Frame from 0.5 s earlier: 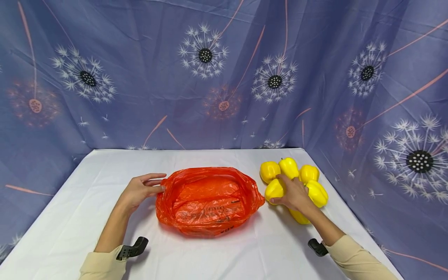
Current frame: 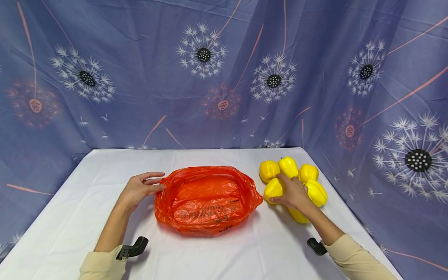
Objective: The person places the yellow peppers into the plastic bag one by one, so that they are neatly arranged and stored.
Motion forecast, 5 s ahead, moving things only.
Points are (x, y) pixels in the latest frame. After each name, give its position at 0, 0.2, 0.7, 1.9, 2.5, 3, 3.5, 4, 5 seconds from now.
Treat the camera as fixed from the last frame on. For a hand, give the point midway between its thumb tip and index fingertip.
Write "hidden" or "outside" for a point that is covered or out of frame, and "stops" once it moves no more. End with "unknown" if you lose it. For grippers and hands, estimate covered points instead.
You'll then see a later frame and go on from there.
yellow bell pepper: (274, 191) (274, 191) (274, 191) (274, 191) (274, 191) (273, 190) (274, 189) (275, 186) (251, 163)
right hand: (274, 190) (274, 190) (274, 190) (274, 189) (274, 190) (274, 190) (274, 190) (276, 187) (252, 164)

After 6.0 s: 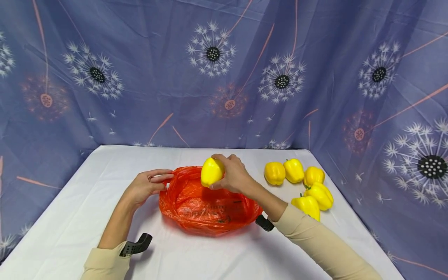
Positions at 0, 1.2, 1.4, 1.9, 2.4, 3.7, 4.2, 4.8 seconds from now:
yellow bell pepper: (212, 172) (196, 183) stops
right hand: (211, 174) (194, 185) (195, 185) (195, 184) (195, 184) (208, 177) (234, 169) (260, 162)

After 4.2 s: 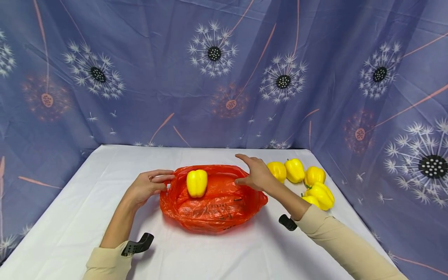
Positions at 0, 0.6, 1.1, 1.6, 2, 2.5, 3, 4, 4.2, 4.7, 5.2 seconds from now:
yellow bell pepper: (277, 172) (277, 172) (277, 172) (277, 172) (277, 172) (274, 173) (274, 173) (274, 174) (274, 173) (269, 168) (260, 160)
right hand: (235, 169) (261, 162) (273, 162) (274, 166) (274, 169) (274, 170) (274, 171) (274, 171) (273, 170) (268, 165) (258, 158)

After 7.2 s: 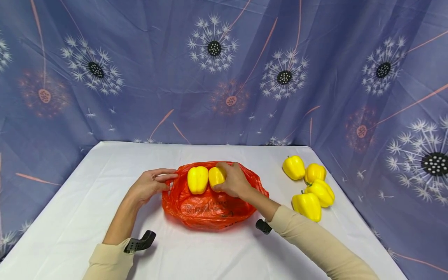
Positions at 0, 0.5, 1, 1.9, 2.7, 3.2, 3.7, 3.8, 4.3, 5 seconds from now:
right hand: (214, 179) (212, 178) (210, 177) (209, 176) (228, 171) (254, 169) (272, 171) (276, 173) (293, 183) (304, 200)

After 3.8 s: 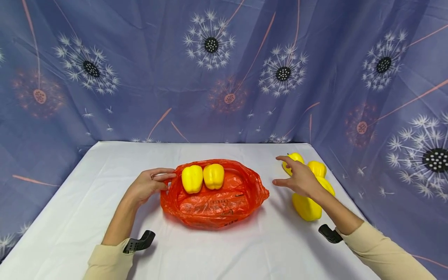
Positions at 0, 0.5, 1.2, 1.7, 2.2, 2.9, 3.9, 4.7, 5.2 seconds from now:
yellow bell pepper: (307, 207) (307, 207) (307, 207) (306, 204) (304, 203) (297, 197) (273, 166) (251, 160) (241, 167)
right hand: (276, 171) (293, 180) (304, 198) (305, 204) (301, 202) (294, 195) (270, 163) (247, 157) (236, 164)

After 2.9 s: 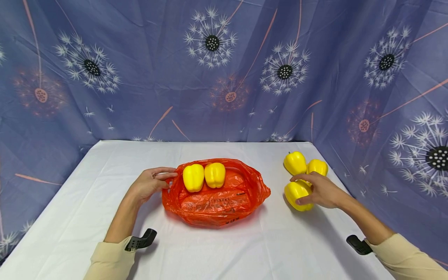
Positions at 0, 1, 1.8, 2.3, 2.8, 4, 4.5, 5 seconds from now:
yellow bell pepper: (299, 195) (275, 164) (252, 158) (243, 165) (235, 175) stops
right hand: (296, 193) (272, 161) (248, 155) (238, 163) (230, 172) stops

